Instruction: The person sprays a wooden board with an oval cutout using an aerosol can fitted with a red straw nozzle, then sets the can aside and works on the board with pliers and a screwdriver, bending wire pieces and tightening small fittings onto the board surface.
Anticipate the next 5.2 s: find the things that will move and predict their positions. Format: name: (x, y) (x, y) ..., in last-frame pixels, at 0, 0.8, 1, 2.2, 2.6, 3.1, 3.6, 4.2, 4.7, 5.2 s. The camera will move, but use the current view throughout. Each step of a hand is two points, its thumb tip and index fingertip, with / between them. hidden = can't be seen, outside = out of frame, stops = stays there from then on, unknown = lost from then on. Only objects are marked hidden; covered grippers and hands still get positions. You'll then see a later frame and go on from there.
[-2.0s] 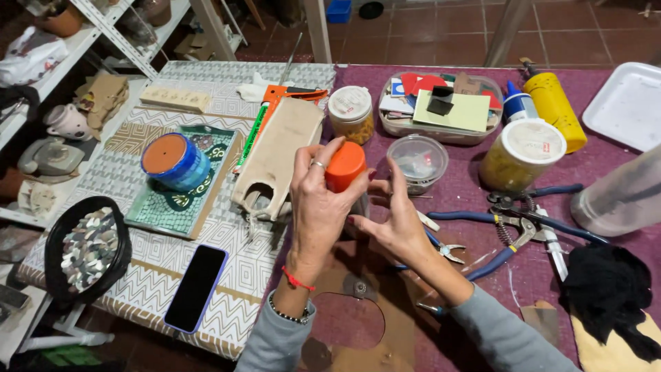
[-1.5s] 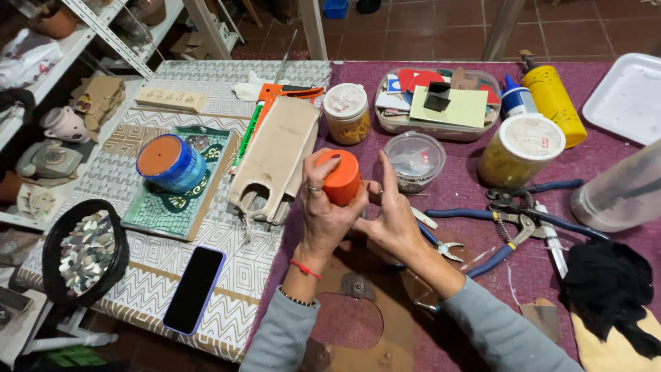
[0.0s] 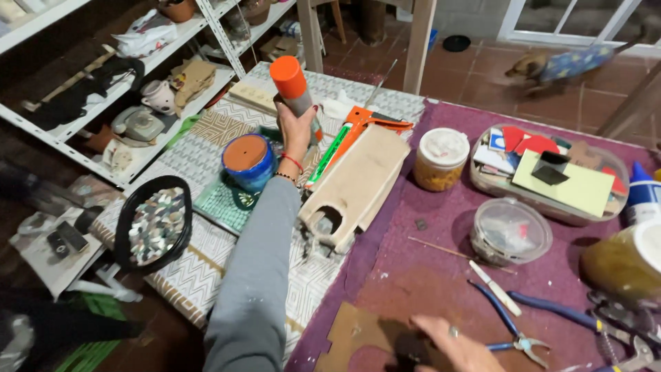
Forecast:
orange spray can cap: (288, 76) (291, 59) (296, 59) hidden hidden hidden hidden hidden hidden hidden
silver aerosol can: (303, 109) (309, 90) (345, 145) stops
wooden board with oval cutout: (377, 346) (377, 346) (377, 346) outside outside outside outside outside outside outside
small blue-handled cutting pliers: (508, 333) (508, 333) (508, 333) (500, 324) (514, 336) (553, 333) (547, 341) (551, 329) stops
left hand: (314, 107)/(290, 92) (315, 107)/(287, 92) (304, 115)/(272, 93) outside outside outside outside outside outside/(476, 368) (503, 367)/(487, 368)

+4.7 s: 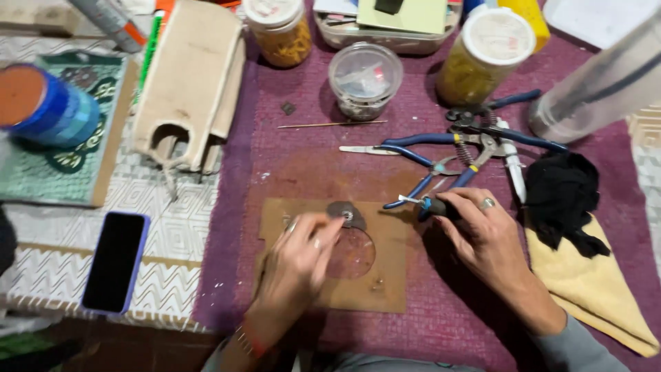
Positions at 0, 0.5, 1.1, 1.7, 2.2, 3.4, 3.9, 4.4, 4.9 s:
wooden board with oval cutout: (333, 254) (320, 258) (297, 246) (292, 237) (296, 238) stops
stubby black and teal screwdriver: (434, 207) (390, 210) (383, 218) (358, 213) (352, 206) (348, 206) (350, 208) (349, 204) (346, 204)
left hand: (340, 242)/(346, 224) (361, 213)/(352, 220) (270, 170)/(274, 156) (273, 165)/(274, 153) (286, 170)/(281, 169) stops
right hand: (439, 219)/(439, 194) (387, 228)/(384, 195) (385, 228)/(388, 213) (356, 223)/(377, 216) (343, 213)/(372, 222) (342, 213)/(371, 222) (344, 207)/(372, 217) (344, 210)/(376, 209) (342, 210)/(372, 208)

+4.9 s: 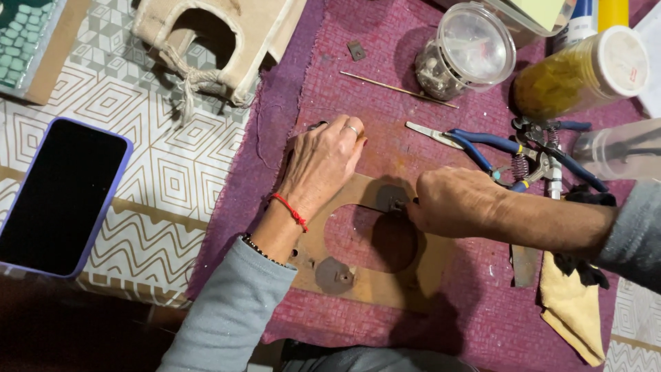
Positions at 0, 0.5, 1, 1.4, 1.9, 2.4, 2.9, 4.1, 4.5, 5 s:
wooden board with oval cutout: (368, 239) (365, 239) (364, 239) (365, 240) (366, 240) (366, 242) (375, 246) (365, 220) (377, 214) (401, 247)
stubby black and teal screwdriver: (412, 203) (410, 203) (409, 204) (410, 205) (412, 205) (419, 204) (460, 254) (508, 223) (522, 238) (523, 225)
small blue-handled cutting pliers: (481, 162) (481, 162) (481, 162) (481, 162) (481, 162) (481, 162) (481, 162) (481, 162) (497, 184) (497, 202)
left hand: (360, 143)/(355, 142) (358, 144)/(354, 143) (356, 143)/(352, 142) (355, 143)/(351, 142) (355, 141)/(352, 141) (359, 142)/(355, 140) (362, 154)/(362, 138) (331, 199)/(342, 165) (345, 218)/(324, 195) (370, 261)/(348, 221)
right hand: (413, 210)/(439, 214) (407, 212)/(437, 213) (410, 210)/(437, 212) (413, 213)/(438, 213) (414, 214)/(440, 211) (415, 214)/(443, 216) (462, 262)/(453, 273) (501, 231)/(505, 226) (517, 243)/(530, 238) (517, 236)/(523, 227)

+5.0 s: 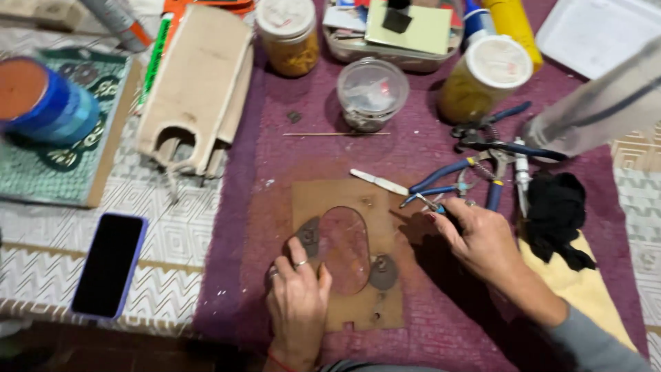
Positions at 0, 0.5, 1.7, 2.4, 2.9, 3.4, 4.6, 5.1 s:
wooden board with oval cutout: (344, 251) (325, 248) (328, 238) (326, 237) (323, 238) (316, 239) stops
stubby black and teal screwdriver: (440, 210) (353, 225) (320, 224) (317, 223) (301, 226) hidden (296, 225) (302, 222)
left hand: (323, 268)/(291, 237) (279, 261)/(278, 248) (338, 307)/(327, 270) (336, 305)/(325, 268) (328, 304)/(323, 273) (324, 307)/(316, 268) stops
right hand: (436, 220)/(442, 211) (352, 239)/(354, 230) (327, 235)/(318, 214) (321, 233)/(320, 216) (317, 216)/(332, 221) (309, 218)/(325, 227) (302, 220)/(323, 221) (307, 220)/(329, 217)

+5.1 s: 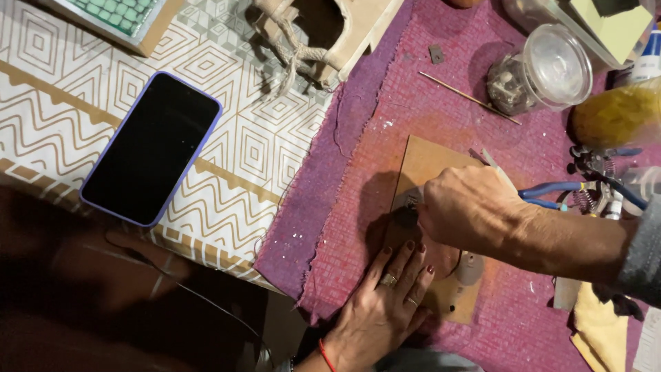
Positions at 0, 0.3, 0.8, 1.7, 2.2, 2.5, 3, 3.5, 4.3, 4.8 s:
wooden board with oval cutout: (436, 230) (436, 231) (446, 233) (469, 248) (444, 258) (514, 261) (521, 253) (561, 245) (476, 249) (465, 248)
stubby black and teal screwdriver: (418, 205) (418, 206) (430, 207) (538, 283) (536, 292) (523, 291) (530, 188) (579, 182) (579, 168) (579, 168)
small blue-handled cutting pliers: (550, 206) (550, 206) (550, 206) (550, 206) (550, 206) (550, 206) (550, 206) (550, 206) (522, 221) (536, 274)
left hand: (426, 312)/(427, 269) (427, 310)/(428, 267) (429, 310)/(433, 273) (435, 310)/(422, 254) (401, 275)/(394, 215) (480, 310)/(475, 217) (495, 288)/(492, 223) (542, 316)/(570, 277) (486, 306)/(515, 279) (482, 303)/(493, 283)
right hand: (430, 206)/(459, 214) (430, 207)/(457, 221) (442, 224)/(457, 226) (558, 287)/(522, 259) (571, 299)/(531, 272) (554, 303)/(527, 270) (546, 199)/(552, 197) (580, 198)/(614, 180) (558, 293)/(558, 246) (573, 288)/(567, 251)

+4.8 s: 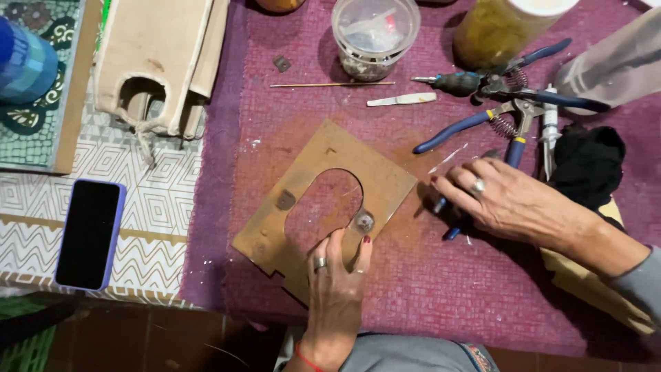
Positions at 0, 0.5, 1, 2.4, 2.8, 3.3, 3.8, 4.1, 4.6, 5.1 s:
wooden board with oval cutout: (324, 212) (324, 208) (326, 205) (322, 206) (321, 204) (321, 206) (319, 210) (321, 187) (366, 234) (361, 227)
small blue-handled cutting pliers: (460, 202) (477, 187) (409, 214) (386, 219) (393, 211) (387, 208) (486, 205) (539, 213) (539, 213) (399, 202)
left hand: (365, 253)/(358, 232) (365, 267)/(359, 245) (351, 275)/(344, 252) (344, 271)/(338, 255) (347, 273)/(338, 252) (347, 273)/(339, 256) (343, 271)/(336, 248) (303, 262)/(308, 229) (299, 257)/(321, 241) (326, 262)/(304, 248)
right hand: (467, 204)/(437, 172) (498, 199)/(516, 137) (432, 197)/(421, 173) (376, 209)/(380, 197) (353, 210)/(360, 215) (351, 208)/(353, 217) (551, 234)/(525, 170) (658, 215)/(627, 162) outside/(629, 149) (403, 194)/(412, 134)

